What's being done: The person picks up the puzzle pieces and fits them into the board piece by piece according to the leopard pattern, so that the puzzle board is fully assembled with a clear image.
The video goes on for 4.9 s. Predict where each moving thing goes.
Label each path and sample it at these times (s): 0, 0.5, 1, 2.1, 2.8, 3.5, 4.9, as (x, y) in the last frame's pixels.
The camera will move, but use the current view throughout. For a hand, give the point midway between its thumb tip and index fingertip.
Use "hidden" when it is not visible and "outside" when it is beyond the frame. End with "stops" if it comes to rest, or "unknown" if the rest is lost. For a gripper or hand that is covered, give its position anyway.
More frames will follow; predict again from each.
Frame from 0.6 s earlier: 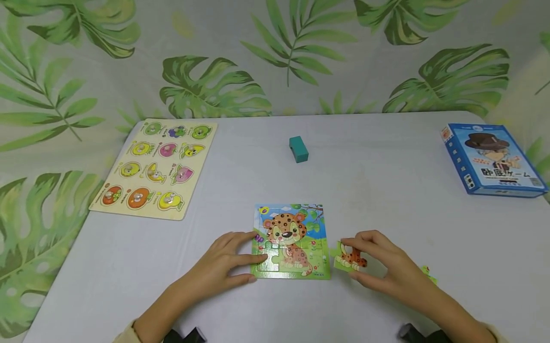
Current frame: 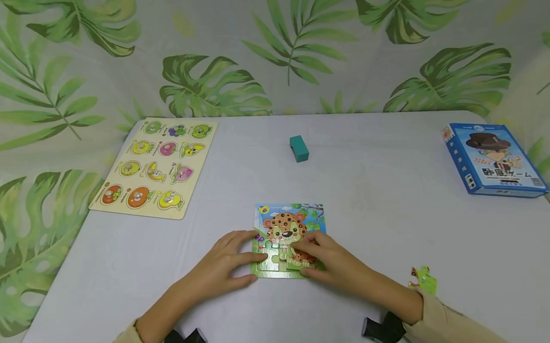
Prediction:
mostly green puzzle piece: (424, 281) (424, 281) (424, 281) (424, 281) (424, 281) (423, 285) (316, 256)
left hand: (266, 266) (271, 267) (277, 268) stops
right hand: (300, 258) (292, 260) (292, 261) (401, 251) (426, 274) (420, 282) (317, 254)

